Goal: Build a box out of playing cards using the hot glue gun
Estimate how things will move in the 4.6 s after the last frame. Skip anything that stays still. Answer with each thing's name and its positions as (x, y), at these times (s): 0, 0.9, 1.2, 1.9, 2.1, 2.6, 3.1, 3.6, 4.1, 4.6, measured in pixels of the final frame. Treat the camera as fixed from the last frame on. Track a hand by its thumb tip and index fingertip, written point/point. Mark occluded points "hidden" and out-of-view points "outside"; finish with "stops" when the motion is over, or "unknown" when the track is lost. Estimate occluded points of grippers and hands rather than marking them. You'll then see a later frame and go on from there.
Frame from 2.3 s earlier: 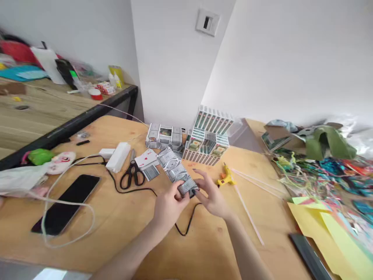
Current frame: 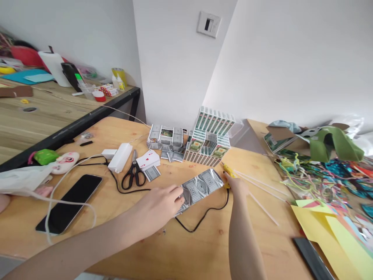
gray patterned playing-card box: (197, 189) (179, 179) (179, 178) (186, 179) (188, 179) (190, 180) (193, 182) (193, 185) stops
yellow hot glue gun: (228, 173) (221, 176) (205, 179) (202, 178) (207, 179) (208, 182) (204, 182) stops
left hand: (171, 201)/(176, 208) (172, 200)/(178, 195) (171, 201)/(175, 195) unknown
right hand: (226, 173)/(228, 178) (218, 183)/(230, 179) (209, 186)/(215, 183) (212, 184)/(214, 185) (211, 188)/(217, 187) (207, 191)/(217, 190) (206, 191)/(213, 192) (210, 194)/(211, 194) (217, 195)/(211, 192) (218, 196)/(212, 194)

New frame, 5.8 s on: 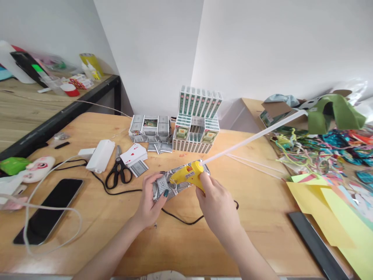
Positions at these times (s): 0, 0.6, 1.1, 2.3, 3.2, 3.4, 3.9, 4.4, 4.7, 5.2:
gray patterned playing-card box: (178, 180) (178, 181) (178, 180) (178, 181) (176, 183) (176, 182) (176, 182) (176, 180) (169, 167) (169, 164)
yellow hot glue gun: (189, 173) (192, 165) (191, 169) (192, 173) (191, 172) (191, 171) (191, 172) (199, 175) (213, 173) (212, 189)
left hand: (163, 191)/(161, 176) (163, 193)/(162, 177) (163, 191)/(161, 176) (163, 194)/(165, 182) (161, 183)/(163, 192) (160, 183)/(161, 192) (161, 182)/(162, 189) (159, 179)/(161, 185) (155, 180)/(152, 180) (170, 180)/(165, 180)
right hand: (206, 184)/(199, 185) (199, 174)/(199, 178) (201, 179)/(199, 180) (211, 184)/(203, 184) (205, 181)/(202, 181) (199, 179)/(202, 179) (206, 182)/(203, 182) (212, 186)/(211, 184) (215, 184)/(224, 182) (212, 192)/(216, 191)

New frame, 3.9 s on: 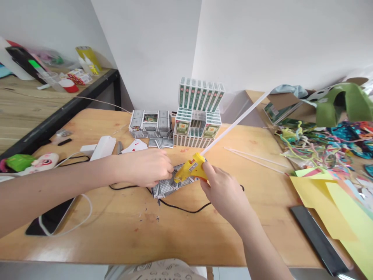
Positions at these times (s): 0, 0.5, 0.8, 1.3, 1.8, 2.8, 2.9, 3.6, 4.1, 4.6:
gray patterned playing-card box: (177, 177) (177, 176) (169, 163) (169, 160) (167, 159) stops
yellow hot glue gun: (192, 167) (200, 171) (213, 169) (211, 185) (200, 185) (192, 188) (193, 187) (204, 190) (200, 187) (197, 187)
left hand: (161, 178)/(163, 185) (160, 174)/(162, 181) (156, 175)/(152, 176) (170, 175)/(165, 176) (171, 178)/(171, 173) (170, 185)/(171, 172) stops
right hand: (207, 178)/(204, 178) (213, 181)/(212, 180) (216, 180)/(225, 177) (213, 187)/(217, 186) (209, 186)/(208, 181) (203, 191)/(199, 186) (204, 190)/(201, 185) (216, 190)/(213, 188) (213, 188)/(210, 187) (211, 186)/(208, 188)

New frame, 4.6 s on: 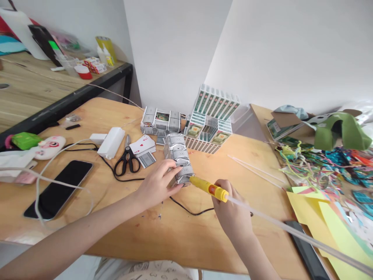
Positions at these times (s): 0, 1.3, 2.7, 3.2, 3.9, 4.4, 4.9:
gray patterned playing-card box: (178, 158) (180, 160) (175, 165) stops
yellow hot glue gun: (210, 188) hidden (227, 172) stops
left hand: (179, 182)/(183, 170) (183, 172)/(179, 174) (172, 183)/(173, 179) (169, 189)/(171, 184) (172, 191)/(172, 186) stops

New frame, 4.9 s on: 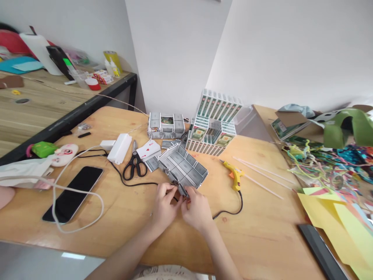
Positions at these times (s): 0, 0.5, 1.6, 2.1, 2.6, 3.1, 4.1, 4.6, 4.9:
left hand: (179, 195)/(180, 188) (179, 192)/(181, 188) (183, 181)/(187, 177) (169, 179)/(176, 176) (165, 179)/(172, 179) (164, 182)/(167, 186) (179, 174)/(179, 180) (183, 175)/(182, 181) (183, 174)/(180, 181)
right hand: (185, 202)/(181, 192) (189, 201)/(183, 189) (196, 181)/(189, 182) (197, 182)/(191, 183) (206, 178)/(198, 179) (207, 178)/(197, 180) (203, 171)/(198, 165) (195, 175)/(191, 181) (193, 174)/(187, 175)

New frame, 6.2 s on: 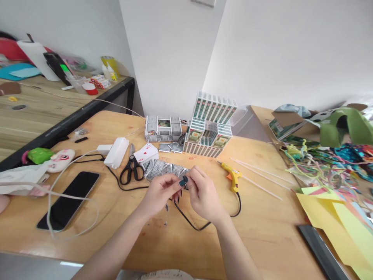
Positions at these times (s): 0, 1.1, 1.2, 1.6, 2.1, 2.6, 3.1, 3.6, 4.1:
right hand: (189, 179)/(187, 188) (191, 185)/(185, 188) (190, 187)/(187, 191) (198, 178)/(194, 179) (190, 185)/(185, 189) (193, 184)/(185, 186) (189, 186)/(185, 190) (216, 173)/(216, 179) (197, 193)/(207, 168)

